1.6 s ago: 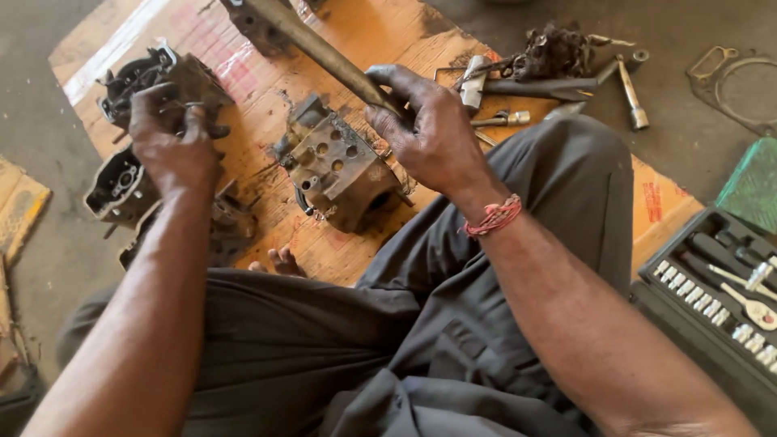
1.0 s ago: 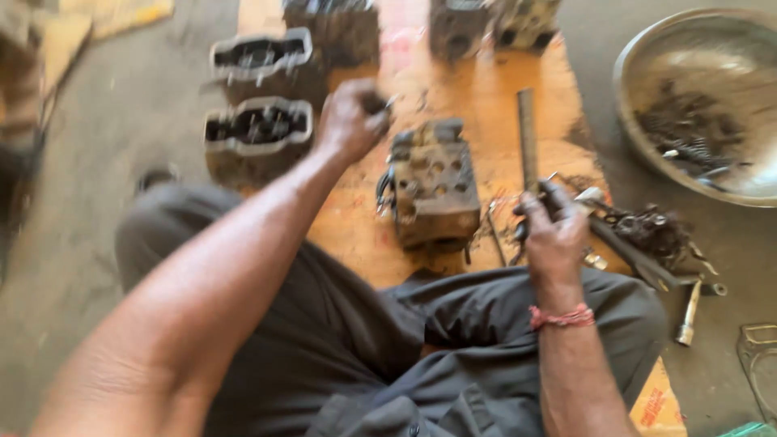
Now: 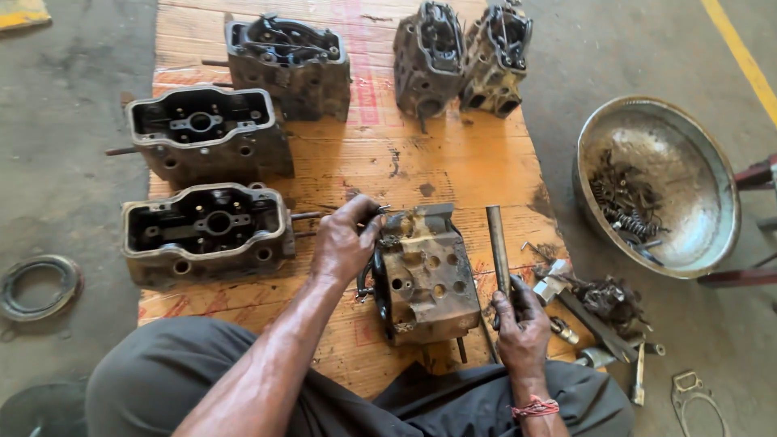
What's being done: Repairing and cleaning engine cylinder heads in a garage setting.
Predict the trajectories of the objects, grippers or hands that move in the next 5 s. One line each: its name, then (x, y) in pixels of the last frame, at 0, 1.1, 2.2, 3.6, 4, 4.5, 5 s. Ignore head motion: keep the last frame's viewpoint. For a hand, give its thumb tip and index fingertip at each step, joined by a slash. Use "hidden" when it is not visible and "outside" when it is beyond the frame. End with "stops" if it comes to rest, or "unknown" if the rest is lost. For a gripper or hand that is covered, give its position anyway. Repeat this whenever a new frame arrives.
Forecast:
metal pipe: (500, 261) (426, 245) (506, 273) hidden hidden (491, 289) (526, 250)
small metal bolt: (381, 209) (395, 229) (395, 229) hidden hidden hidden hidden
left hand: (384, 219)/(381, 215) (393, 235)/(389, 229) (392, 238)/(391, 230) (392, 239)/(394, 234) (389, 239)/(391, 234) (394, 246)/(393, 236) (388, 244)/(389, 234)
right hand: (498, 295)/(505, 277) (436, 301)/(443, 252) (512, 299)/(522, 276) (408, 232)/(406, 232) (403, 237)/(397, 236) (499, 292)/(517, 289) (516, 286)/(522, 279)

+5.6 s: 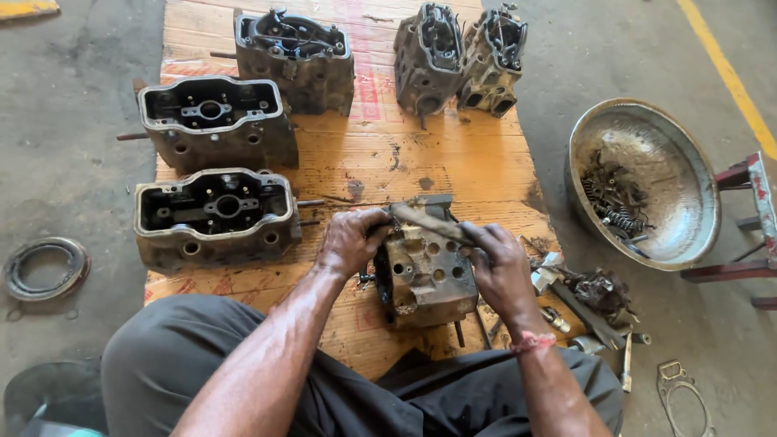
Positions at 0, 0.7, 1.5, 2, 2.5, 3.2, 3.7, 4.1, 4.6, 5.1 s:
metal pipe: (437, 227) (440, 229) (469, 221) (439, 266) (433, 253) (441, 234) (440, 221) (440, 224) (447, 213) (476, 248)
right hand: (468, 252)/(462, 226) (478, 256)/(466, 231) (490, 264)/(488, 238) (469, 303)/(472, 280) (457, 281)/(463, 264) (459, 253)/(468, 237) (456, 237)/(465, 222) (454, 241)/(466, 227) (463, 230)/(477, 216) (479, 273)/(482, 274)

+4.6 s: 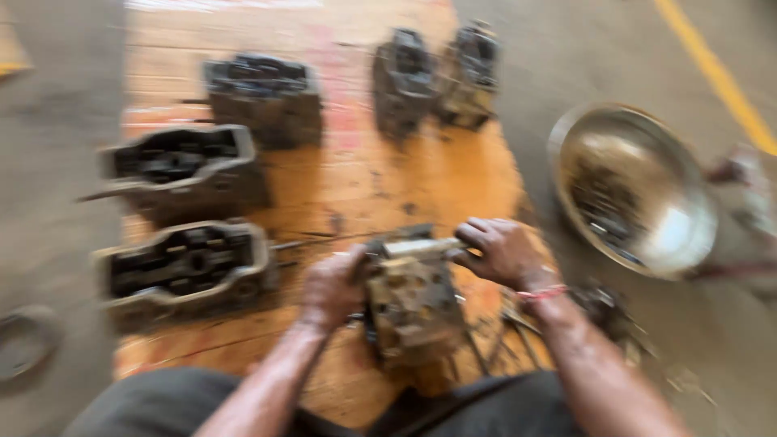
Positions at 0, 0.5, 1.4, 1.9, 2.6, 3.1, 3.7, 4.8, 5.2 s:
metal pipe: (425, 248) (465, 271) (480, 317) stops
long ring spanner: (475, 346) (475, 346) (518, 282) (404, 315) (371, 296) (373, 293) (399, 287) (377, 313) (378, 307)
right hand: (450, 256)/(464, 240) (476, 293)/(480, 293) (508, 291)/(496, 293) (419, 321)/(422, 304) (368, 301)/(354, 305) (365, 296)/(354, 298) (399, 315)/(390, 304) (371, 357)/(389, 300) (370, 340)/(391, 295)

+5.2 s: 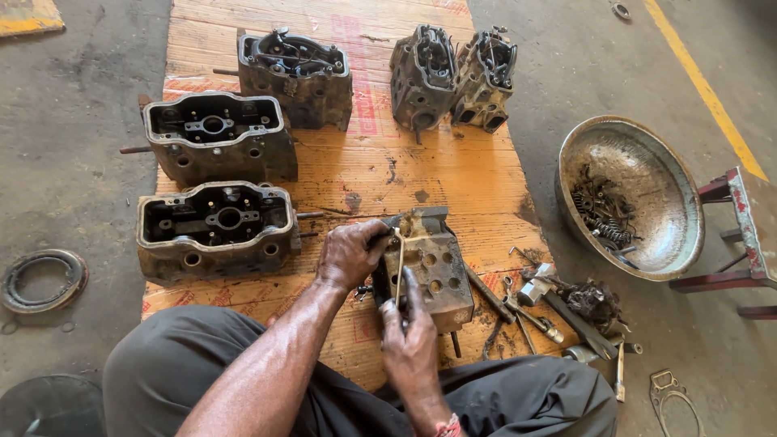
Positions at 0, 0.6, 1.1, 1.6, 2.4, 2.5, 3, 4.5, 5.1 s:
long ring spanner: (399, 277) (404, 272) (413, 269) (438, 242) (486, 280) (482, 281) (481, 296) (475, 297) (473, 298)
left hand: (386, 238)/(388, 232) (389, 232)/(394, 226) (390, 230)/(392, 223) (390, 230)/(386, 226) (391, 216)/(381, 223) (384, 213)/(376, 225) (370, 208)/(376, 207) (375, 236)/(382, 226) (385, 243)/(398, 232)
right hand: (390, 307)/(410, 269) (399, 294)/(410, 268) (411, 291)/(418, 267) (453, 263)/(445, 247) (488, 287)/(484, 276) (484, 291)/(479, 282) (483, 302)/(478, 299) (473, 304)/(469, 295) (474, 305)/(469, 297)

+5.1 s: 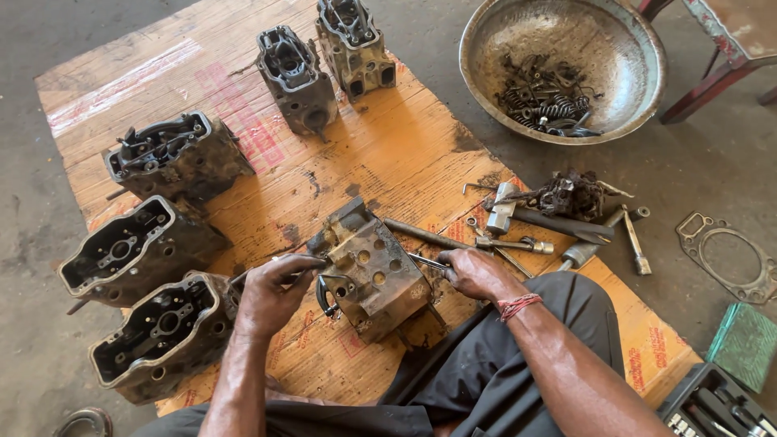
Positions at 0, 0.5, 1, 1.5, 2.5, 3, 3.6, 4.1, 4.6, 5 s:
long ring spanner: (439, 266) (434, 277) (427, 289) (420, 304) (420, 304) (420, 304) (364, 292) (315, 283) (314, 271) (318, 269)
left hand: (313, 272)/(318, 256) (299, 269)/(298, 260) (308, 275)/(297, 261) (301, 261)/(303, 248) (314, 260)/(314, 246) (314, 257)/(311, 253) stops
right hand: (444, 272)/(440, 264) (366, 261)/(361, 241) (302, 262)/(288, 247) (290, 255)/(291, 247) (314, 247)/(319, 239) (328, 235)/(335, 235) (452, 245)/(459, 246) (302, 306)/(295, 301) (300, 296)/(295, 297) (303, 296)/(301, 297)

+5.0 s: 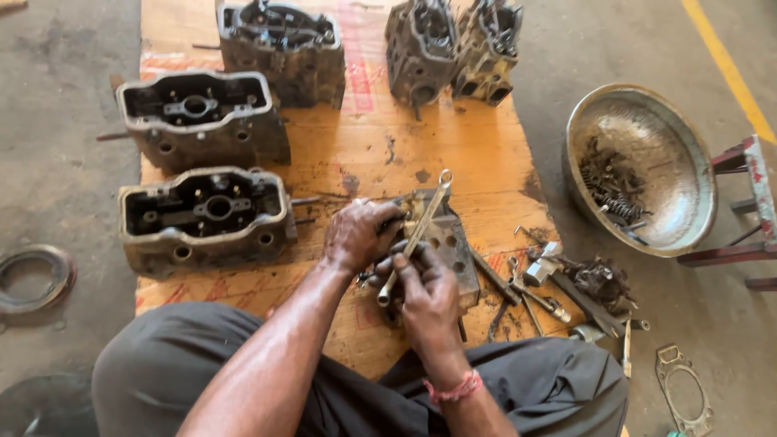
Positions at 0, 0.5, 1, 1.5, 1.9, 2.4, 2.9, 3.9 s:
long ring spanner: (415, 237) (437, 247) (420, 280) (418, 264) (416, 265) (426, 262) (433, 254) (446, 244)
left hand: (402, 225)/(399, 214) (400, 222)/(397, 214) (401, 223)/(399, 212) (402, 221)/(398, 213) (403, 220)/(400, 210) (403, 221)/(398, 212) (417, 238)/(396, 214) (393, 214)/(386, 207)
right hand: (397, 255)/(389, 254) (434, 269)/(429, 250) (427, 287)/(415, 286) (411, 282)/(427, 250) (410, 281)/(423, 250) (423, 274)/(432, 250) (434, 268)/(437, 244) (462, 262)/(467, 240)

